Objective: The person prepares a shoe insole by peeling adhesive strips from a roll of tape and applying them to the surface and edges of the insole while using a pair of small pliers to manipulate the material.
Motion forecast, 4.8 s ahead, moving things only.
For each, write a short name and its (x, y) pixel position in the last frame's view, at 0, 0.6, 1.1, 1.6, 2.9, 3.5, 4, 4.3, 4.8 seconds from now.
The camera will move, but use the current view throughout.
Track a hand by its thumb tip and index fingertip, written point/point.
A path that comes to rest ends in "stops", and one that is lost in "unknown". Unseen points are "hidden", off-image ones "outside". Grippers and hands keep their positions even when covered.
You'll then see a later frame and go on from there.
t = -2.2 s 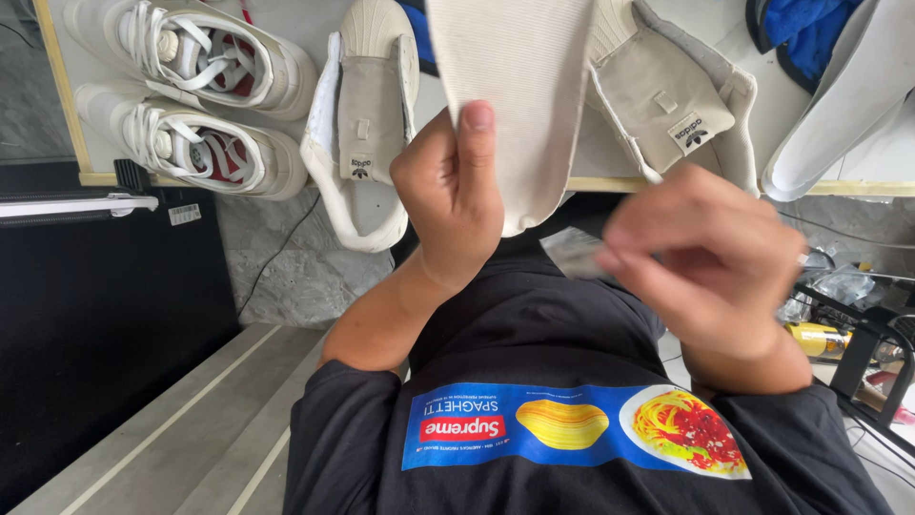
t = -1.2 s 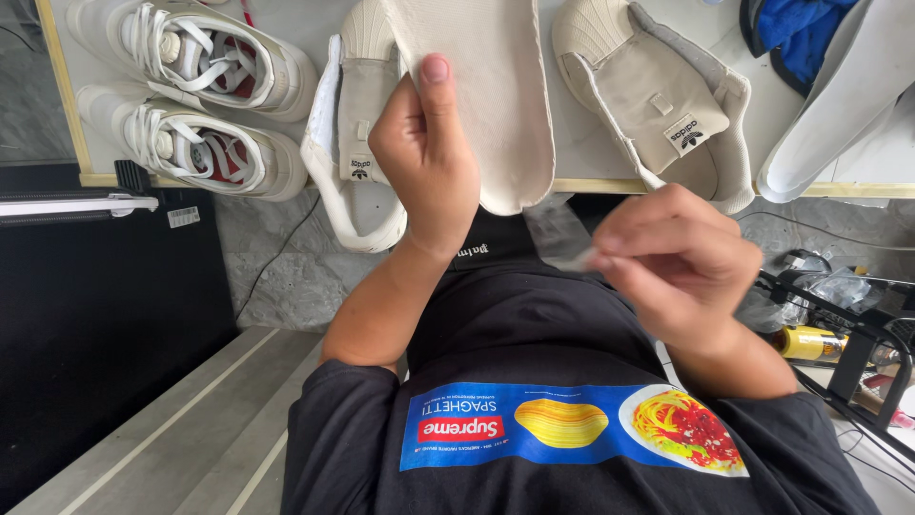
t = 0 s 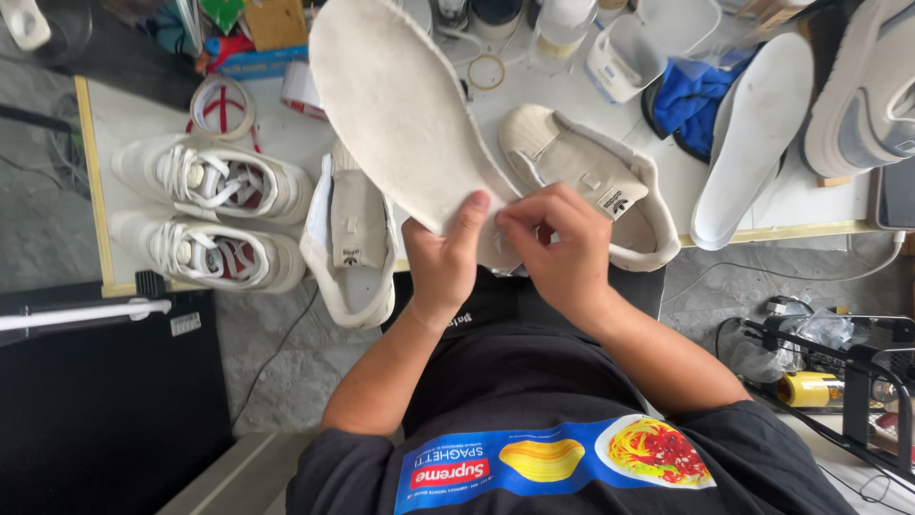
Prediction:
beige insole: (415, 136) (372, 135) (419, 209) (402, 230) (419, 243) (325, 189) (356, 202) (377, 210) (421, 228)
strip of clear tape: (499, 243) (521, 288) hidden hidden (484, 278) (468, 235) (504, 298) (527, 330) (537, 404)
left hand: (481, 196)/(480, 185) (449, 179)/(455, 165) (496, 220)/(493, 204) (488, 220)/(483, 194) (467, 247)/(469, 237) (378, 185)/(365, 167) unknown
right hand: (504, 216)/(512, 211) (523, 289)/(530, 280) (534, 216)/(547, 203) (542, 217)/(557, 195) (481, 252)/(487, 236) (468, 236)/(462, 212) (512, 270)/(510, 238) (541, 296)/(540, 268) (551, 381)/(557, 348)

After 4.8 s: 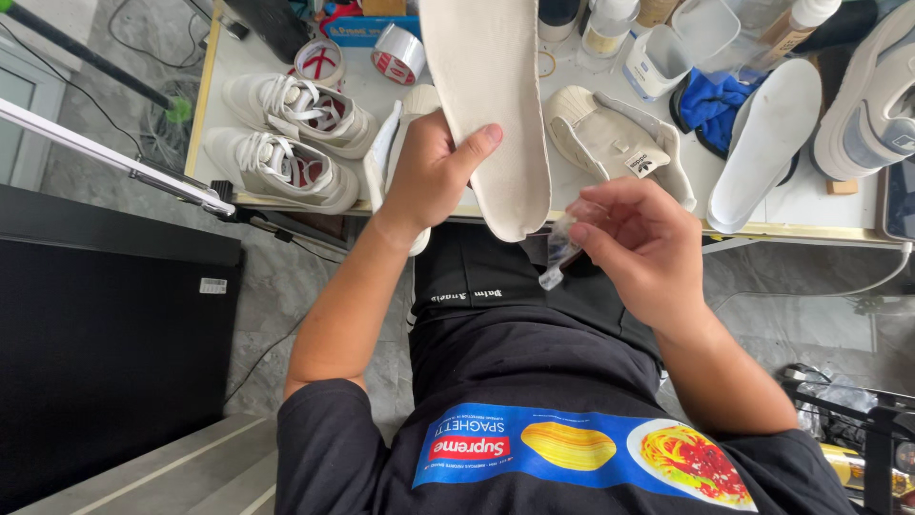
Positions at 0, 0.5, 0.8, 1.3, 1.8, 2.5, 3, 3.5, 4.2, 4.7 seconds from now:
beige insole: (489, 86) (515, 134) (510, 126) (545, 102) (554, 103) (498, 80) (498, 83) (489, 80) (468, 85) (446, 125)
strip of clear tape: (560, 250) (564, 262) (577, 227) (573, 186) (567, 178) (562, 170) (554, 175) (552, 177) (551, 180) (543, 175)
left hand: (492, 132)/(505, 125) (518, 172)/(522, 182) (513, 166)/(506, 195) (536, 144)/(536, 146) (528, 142)/(537, 151) (501, 102)/(501, 134) (506, 107)/(518, 121) (490, 102)/(505, 114) (491, 106)/(502, 130) (523, 160)/(523, 134)
right hand: (575, 230)/(586, 194) (552, 205)/(565, 180) (593, 193)/(616, 162) (572, 162)/(583, 132) (555, 156)/(608, 60) (565, 168)/(589, 103) (541, 141)/(564, 83) (533, 138)/(562, 86) (546, 141)/(569, 93) (532, 136)/(567, 83)

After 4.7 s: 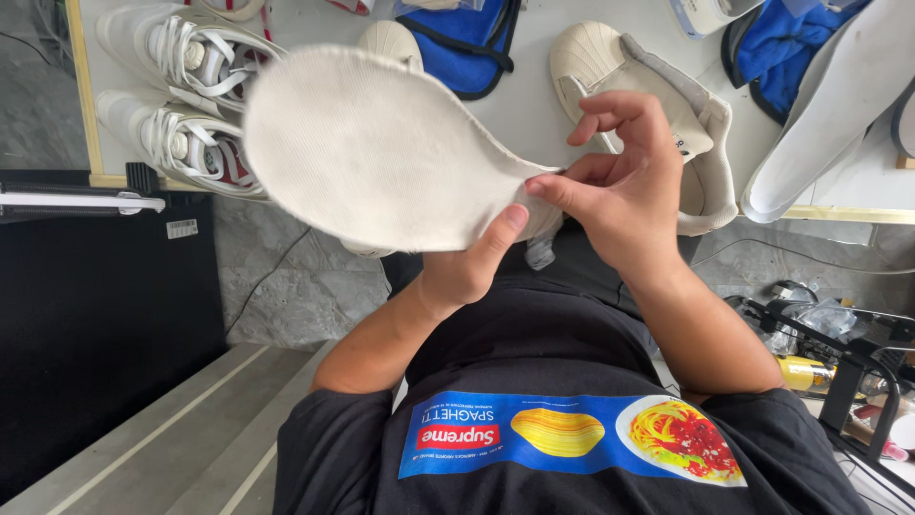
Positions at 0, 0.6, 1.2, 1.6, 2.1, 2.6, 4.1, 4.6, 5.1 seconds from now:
beige insole: (407, 164) (399, 138) (395, 138) (391, 130) (400, 124) (426, 95) (453, 123) (476, 144) (447, 126)
strip of clear tape: (540, 236) (528, 242) (536, 234) (539, 225) (527, 192) (560, 223) (565, 236) (524, 230) (539, 210)
left hand: (515, 216)/(514, 173) (517, 196)/(501, 165) (517, 193)/(503, 163) (509, 182)/(492, 152) (498, 162)/(481, 137) (499, 159)/(493, 139) (478, 186)/(480, 171) (498, 221)/(503, 200) (476, 198)/(477, 205)
right hand: (527, 177)/(580, 100) (530, 193)/(561, 140) (531, 180)/(547, 144) (532, 174)/(576, 110) (538, 161)/(581, 116) (565, 170)/(591, 96) (596, 229)/(625, 172) (543, 206)/(547, 156) (548, 191)/(561, 127)

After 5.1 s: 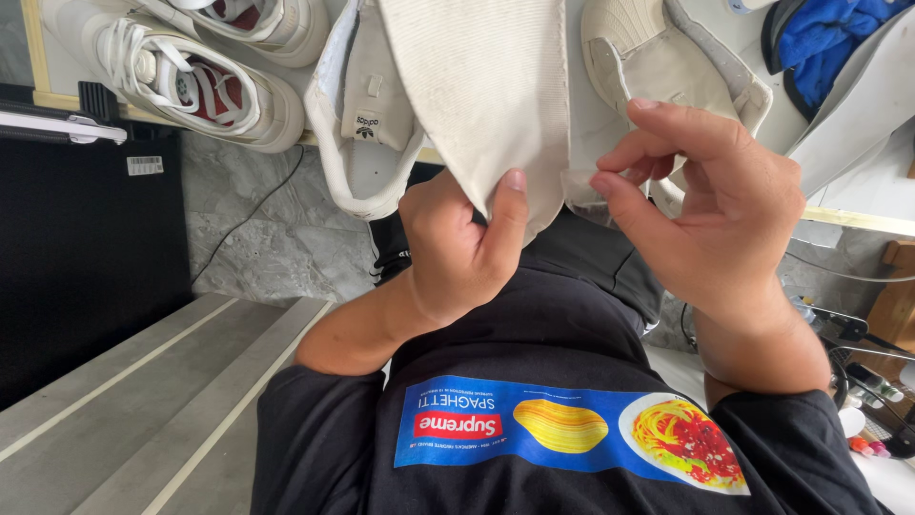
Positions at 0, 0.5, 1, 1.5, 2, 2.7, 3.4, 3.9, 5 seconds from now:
beige insole: (493, 86) (523, 85) (494, 79) (430, 40) (482, 17) (454, 20) (445, 3) (374, 42) (499, 255)
strip of clear tape: (588, 195) (578, 197) (567, 199) (557, 201) (552, 162) (541, 147) (529, 133) (579, 234) (582, 218)
left hand: (515, 173)/(514, 182) (535, 186)/(538, 179) (543, 152)/(538, 135) (491, 93)/(492, 98) (509, 112)/(523, 117) (519, 117)/(517, 102) (487, 59)/(487, 59) (439, 84)/(452, 37) (508, 286)/(563, 148)
right hand: (597, 173)/(634, 102) (577, 148)/(607, 100) (565, 147)/(602, 81) (566, 172)/(639, 107) (541, 110)/outside (544, 124)/(582, 58) (552, 127)/(564, 89) (591, 212)/(613, 174) (598, 172)/(629, 144)

